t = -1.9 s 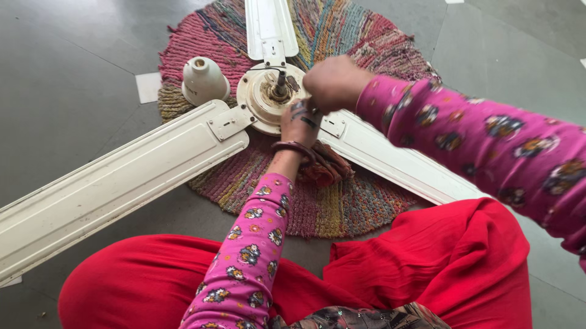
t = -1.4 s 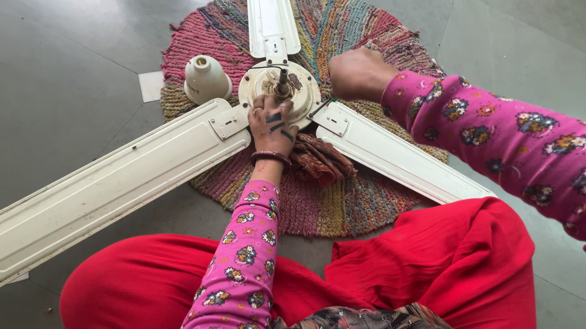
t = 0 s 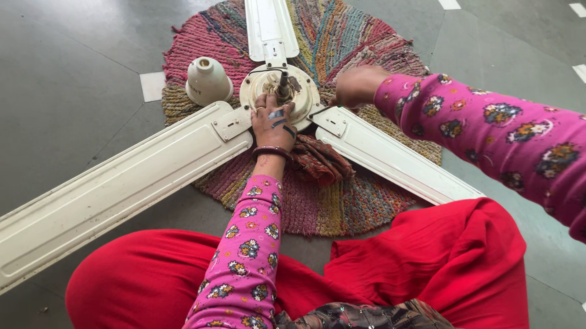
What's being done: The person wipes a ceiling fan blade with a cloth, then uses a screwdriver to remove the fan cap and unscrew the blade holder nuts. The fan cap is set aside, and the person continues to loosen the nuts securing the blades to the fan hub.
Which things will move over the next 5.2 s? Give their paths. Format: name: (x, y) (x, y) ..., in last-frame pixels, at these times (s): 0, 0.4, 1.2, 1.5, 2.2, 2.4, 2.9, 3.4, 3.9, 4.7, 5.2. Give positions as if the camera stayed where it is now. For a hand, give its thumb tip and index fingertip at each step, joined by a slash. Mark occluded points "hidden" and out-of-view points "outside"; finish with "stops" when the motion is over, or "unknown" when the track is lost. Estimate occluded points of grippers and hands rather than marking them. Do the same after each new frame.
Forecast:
green-handled screwdriver: (331, 105) (316, 110) (322, 107) (324, 106) (333, 102) (339, 100) (322, 103) stops
right hand: (331, 107)/(359, 110) (326, 95)/(338, 95) (319, 101)/(328, 96) (345, 100)/(347, 97) (342, 109)/(351, 97) (347, 106)/(344, 97) (338, 89)/(341, 89) (325, 101)/(339, 97) (333, 97)/(348, 93) (343, 104)/(348, 96) (315, 113)/(321, 116)

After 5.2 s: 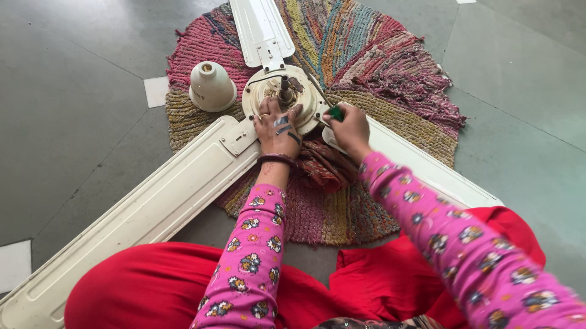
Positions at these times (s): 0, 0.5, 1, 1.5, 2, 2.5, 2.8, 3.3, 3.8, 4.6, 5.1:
green-handled screwdriver: (330, 105) (319, 107) (323, 108) (355, 121) (349, 109) (335, 103) (335, 100) (336, 93) (339, 98) hidden hidden
left hand: (292, 124)/(299, 108) (299, 134)/(301, 107) (301, 136)/(302, 108) (305, 138)/(301, 108) (305, 135)/(302, 108) (302, 134)/(302, 109) (301, 137)/(301, 111) (301, 134)/(302, 110) (300, 134)/(302, 110) (301, 130)/(301, 112) (328, 100)/(326, 92)
right hand: (321, 117)/(327, 120) (314, 117)/(325, 114) (319, 123)/(330, 110) (358, 127)/(361, 115) (350, 111)/(355, 105) (340, 98)/(346, 92) (315, 91)/(317, 97) (343, 93)/(339, 89) (343, 96)/(345, 90) (305, 103)/(311, 92) (319, 63)/(322, 52)

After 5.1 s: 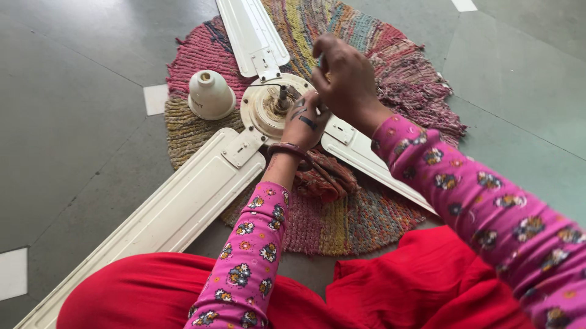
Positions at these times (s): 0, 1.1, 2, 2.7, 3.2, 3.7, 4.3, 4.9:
green-handled screwdriver: hidden (330, 88) (330, 94) (325, 92) (327, 94) (327, 91) (323, 96) (302, 82)
left hand: (329, 105)/(326, 97) (332, 100)/(329, 87) (335, 101)/(327, 92) (332, 102)/(325, 90) (336, 103)/(327, 88) (333, 98)/(323, 91) (332, 102)/(315, 81) (321, 87)/(302, 87)
right hand: (318, 68)/(321, 58) (328, 93)/(336, 75) (335, 87)/(329, 87) (329, 82)/(325, 82) (332, 79)/(337, 74) (325, 76)/(341, 71) (324, 88)/(330, 79) (334, 60)/(340, 64)

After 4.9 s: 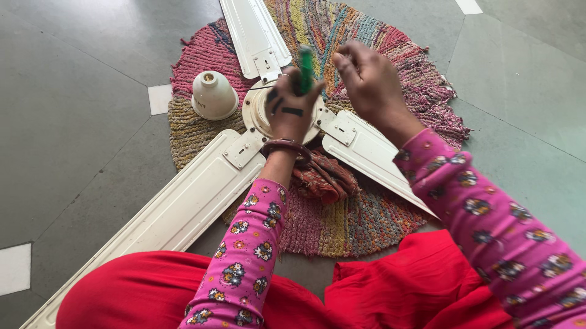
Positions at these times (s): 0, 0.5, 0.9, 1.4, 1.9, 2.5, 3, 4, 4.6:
green-handled screwdriver: (304, 80) (290, 106) (293, 104) (294, 106) (294, 107) (295, 109) (296, 109) (297, 111) (301, 99)
white fan blade with bracket: (399, 179) (399, 179) (399, 179) (399, 179) (399, 179) (399, 179) (399, 179) (422, 170) (402, 116)
small dark screw: hidden hidden (317, 122) (319, 120) (316, 121) (342, 112) (361, 106) hidden hidden
left hand: (324, 86)/(304, 86) (309, 109)/(283, 101) (309, 110)/(286, 103) (310, 111)/(288, 104) (309, 113)/(288, 105) (310, 117)/(291, 108) (310, 117)/(291, 111) (311, 115)/(293, 108) (317, 100)/(299, 99)
right hand: (337, 59)/(343, 63) (314, 120)/(324, 120) (317, 124)/(323, 115) (319, 124)/(321, 117) (320, 122)/(321, 119) (314, 122)/(318, 121) (361, 105)/(363, 105) (365, 129)/(377, 114) (387, 73)/(406, 68)

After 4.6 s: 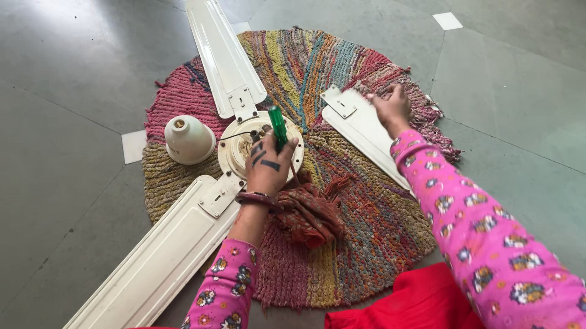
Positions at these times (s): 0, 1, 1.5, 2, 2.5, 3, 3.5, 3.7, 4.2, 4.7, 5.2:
green-handled screwdriver: (280, 138) (322, 187) (281, 183) (271, 176) (260, 170) (243, 174) (262, 159) (253, 158) (254, 163) (258, 165) (262, 167)
white fan blade with bracket: (389, 146) (405, 180) stops
white ceiling fan with round hub: (261, 149) (275, 162) (275, 152) (274, 150) (271, 151) (271, 152) (269, 152) (270, 150) (270, 150) (266, 149) (271, 148)
left hand: (296, 139)/(279, 137) (261, 217)/(237, 184) (245, 229)/(207, 178) (233, 204)/(214, 170) (238, 204)/(193, 170) (230, 195)/(201, 179) stops
right hand: (371, 97)/(390, 90) (341, 179)/(344, 180) (289, 182)/(295, 177) (272, 173)/(279, 165) (262, 168)/(265, 160) (245, 162)/(247, 163) (266, 148)/(281, 146) (259, 146)/(276, 141) (261, 160)/(269, 156) (255, 165)/(260, 164) (267, 168)/(269, 160)

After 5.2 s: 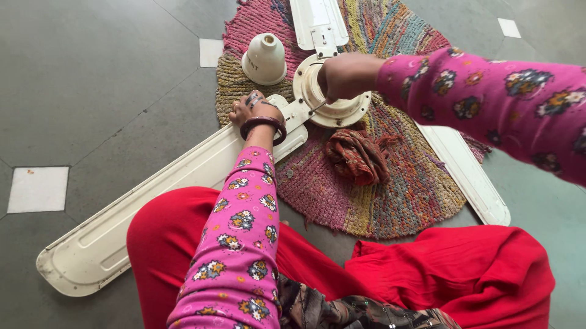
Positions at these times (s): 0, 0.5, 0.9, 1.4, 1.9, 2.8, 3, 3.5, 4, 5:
green-handled screwdriver: (326, 101) (319, 97) (316, 105) (317, 103) (347, 95) (341, 93) (324, 99) (322, 102) (337, 90) (331, 97)
left hand: (280, 121)/(259, 101) (277, 117)/(261, 103) (270, 113)/(261, 104) (276, 115)/(260, 101) (282, 122)/(261, 104) stops
right hand: (332, 102)/(333, 97) (328, 89)/(333, 87) (332, 91)/(336, 88) (317, 99)/(340, 88) (340, 95)/(350, 107) (335, 91)/(345, 104) (335, 95)/(346, 97) (332, 106)/(336, 95) (332, 90)/(348, 97) (337, 100)/(349, 102)

